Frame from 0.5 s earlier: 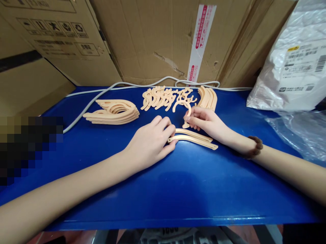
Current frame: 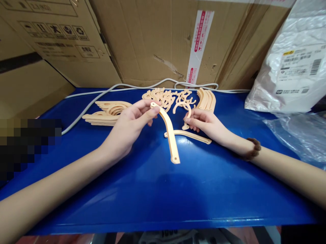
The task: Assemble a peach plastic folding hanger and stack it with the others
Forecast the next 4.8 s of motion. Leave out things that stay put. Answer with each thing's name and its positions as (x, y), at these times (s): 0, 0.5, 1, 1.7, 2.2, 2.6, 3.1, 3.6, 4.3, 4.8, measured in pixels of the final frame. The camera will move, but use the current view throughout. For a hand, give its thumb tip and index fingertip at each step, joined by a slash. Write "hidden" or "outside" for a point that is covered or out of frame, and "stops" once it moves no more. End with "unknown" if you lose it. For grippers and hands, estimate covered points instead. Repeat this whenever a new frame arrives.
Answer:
peach plastic hanger arm: (170, 130) (149, 129) (151, 127) (153, 130) stops
peach plastic hanger hook: (188, 108) (188, 109) (192, 110) (196, 111) (194, 111) (191, 113) stops
left hand: (162, 108)/(163, 106) (161, 108)/(165, 119) (169, 125)/(164, 132) (171, 132)/(164, 138) (173, 135)/(170, 138) (174, 135)/(174, 134) (170, 135)/(174, 136) (171, 134)/(173, 136) (169, 134)/(170, 133) (168, 136)/(175, 129)
right hand: (184, 120)/(186, 123) (184, 120)/(186, 123) (187, 120)/(188, 123) (189, 121)/(187, 101) (188, 122)/(185, 103) (187, 124)/(181, 103) stops

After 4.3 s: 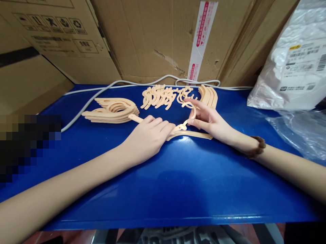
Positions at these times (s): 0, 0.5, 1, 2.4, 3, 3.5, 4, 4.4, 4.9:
peach plastic hanger arm: (155, 129) (156, 129) (155, 129) (151, 139) (153, 139) (154, 141) stops
peach plastic hanger arm: (190, 134) (190, 134) (190, 134) (198, 133) (194, 129) (194, 126) (194, 127) (197, 130) (197, 133)
peach plastic hanger hook: (194, 110) (194, 111) (193, 112) (171, 107) (175, 109) (176, 110) (175, 109) (176, 110) (177, 112)
left hand: (171, 132)/(171, 130) (170, 134)/(176, 126) (172, 133)/(175, 128) (174, 121)/(171, 121) (173, 121)/(175, 126) (175, 125)/(176, 129) (174, 124)/(175, 127) (174, 124)/(178, 127) (174, 128)/(176, 136)
right hand: (187, 122)/(183, 101) (187, 122)/(181, 101) (186, 123)/(181, 104) (186, 128)/(184, 128) (182, 131)/(181, 127) (182, 131)/(181, 129) (181, 131)/(180, 129) (181, 132)/(185, 134) (182, 134)/(185, 136)

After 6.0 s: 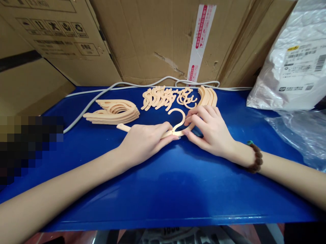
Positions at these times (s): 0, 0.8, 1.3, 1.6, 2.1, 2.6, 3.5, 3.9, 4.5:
peach plastic hanger arm: (148, 134) (146, 135) (145, 135) (146, 136) (173, 143) (175, 135) (177, 134) (177, 133) (184, 134)
peach plastic hanger arm: (193, 124) (188, 117) (186, 117) (184, 116) (182, 114) (182, 114) (180, 119) (183, 116) (189, 110)
peach plastic hanger hook: (182, 115) (181, 115) (182, 115) (180, 114) (178, 121) (179, 120) (178, 122) (181, 119) (184, 114)
left hand: (176, 136)/(168, 134) (175, 136)/(164, 135) (177, 139)/(166, 137) (177, 142)/(168, 137) (178, 145)/(172, 138) (173, 137)/(172, 134) (174, 136)/(172, 135) (167, 122)/(167, 122) (154, 88)/(151, 90)
right hand: (186, 129)/(188, 127) (185, 132)/(183, 127) (185, 132)/(182, 127) (184, 131)/(178, 128) (190, 125)/(187, 127) (192, 123)/(184, 120) (181, 139)/(181, 131) (182, 137)/(184, 136) (184, 136)/(179, 132)

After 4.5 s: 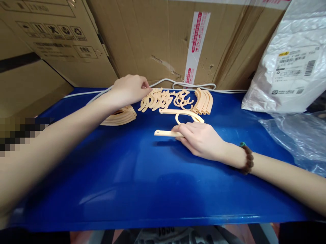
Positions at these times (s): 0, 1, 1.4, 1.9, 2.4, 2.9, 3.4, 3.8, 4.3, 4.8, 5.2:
peach plastic hanger arm: (178, 135) (181, 138) (182, 137) (184, 140) (180, 144) (180, 140) (180, 141) (182, 136) stops
peach plastic hanger arm: (183, 112) (186, 111) (186, 112) (189, 112) (183, 118) (183, 119) (182, 119) (184, 116) (185, 114) stops
peach plastic hanger hook: (179, 116) (181, 116) (182, 116) (184, 116) (178, 122) (178, 122) (177, 123) (180, 120) (181, 118) stops
small peach hanger extension clip: hidden (155, 87) (158, 77) (154, 115) (150, 114) (152, 119) (153, 120) (148, 118) (151, 128) (152, 132) (152, 134)
left hand: (151, 90)/(148, 92) (159, 87)/(150, 89) (160, 78)/(158, 87) (158, 116)/(156, 121) (155, 114)/(158, 119) (158, 117)/(156, 128) (158, 118)/(156, 130) (154, 118)/(148, 129) (157, 127)/(152, 139) (166, 140)/(153, 141) (165, 137)/(154, 136)
right hand: (178, 137)/(174, 133) (178, 140)/(178, 140) (175, 139)/(180, 138) (176, 142)/(181, 143) (174, 148)/(175, 144) (175, 144)/(176, 141) (175, 145)/(175, 141) (176, 140)/(175, 137) (176, 138)/(176, 135) (176, 139)/(172, 132) (176, 139)/(174, 133)

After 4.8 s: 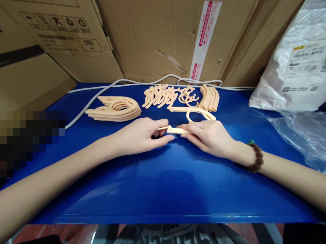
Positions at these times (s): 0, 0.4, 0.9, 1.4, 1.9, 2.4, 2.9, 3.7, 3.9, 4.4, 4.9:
peach plastic hanger arm: (190, 131) (190, 132) (189, 131) (190, 131) (189, 131) (189, 130) (190, 131) (190, 132) (189, 129) (188, 124) (188, 127)
peach plastic hanger arm: (193, 109) (194, 109) (193, 109) (193, 109) (194, 109) (194, 108) (194, 108) (195, 108) (195, 107) (189, 104) (190, 107)
left hand: (173, 137)/(159, 138) (171, 135)/(160, 133) (172, 131)/(159, 130) (171, 133)/(159, 131) (170, 136)/(160, 133) (171, 137)/(161, 133) (170, 138)/(161, 135) (171, 133)/(161, 134) (171, 131)/(161, 132) (168, 127)/(159, 128) (170, 129)/(161, 129)
right hand: (184, 136)/(179, 129) (183, 136)/(180, 130) (184, 135)/(181, 130) (183, 137)/(181, 131) (183, 136)/(181, 131) (184, 134)/(181, 129) (184, 136)/(181, 130) (184, 135)/(181, 130) (186, 133)/(183, 126) (194, 118)/(194, 116) (196, 113)/(193, 114)

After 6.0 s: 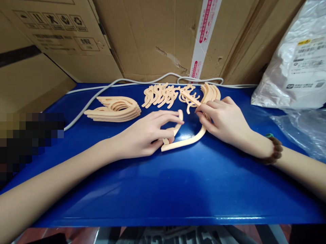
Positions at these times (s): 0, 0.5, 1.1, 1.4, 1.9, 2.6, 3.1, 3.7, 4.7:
peach plastic hanger arm: (187, 142) (183, 140) (183, 136) (181, 137) (180, 135) (180, 135) (179, 135) (175, 133) (165, 129)
peach plastic hanger arm: (196, 102) (197, 104) (197, 102) (195, 104) (194, 104) (193, 106) (193, 111) (191, 115) (179, 139)
peach plastic hanger hook: (190, 106) (189, 108) (189, 107) (188, 108) (187, 108) (187, 111) (185, 113) (183, 117) (174, 129)
small peach hanger extension clip: (176, 129) (178, 130) (181, 132) (180, 134) (178, 133) (177, 133) (176, 133) (173, 130) (167, 131)
left hand: (162, 135)/(169, 144) (170, 141)/(168, 141) (172, 138)/(169, 137) (172, 137)/(170, 135) (172, 135)/(169, 133) (171, 134)/(169, 132) (168, 132)/(171, 129) (169, 128)/(169, 126) (170, 129)/(169, 125)
right hand: (199, 114)/(199, 114) (199, 115)/(200, 117) (198, 116)/(197, 114) (197, 117)/(197, 116) (197, 117)/(196, 117) (197, 118)/(196, 117) (193, 122)/(194, 119) (194, 123)/(194, 124) (187, 138)/(181, 131)

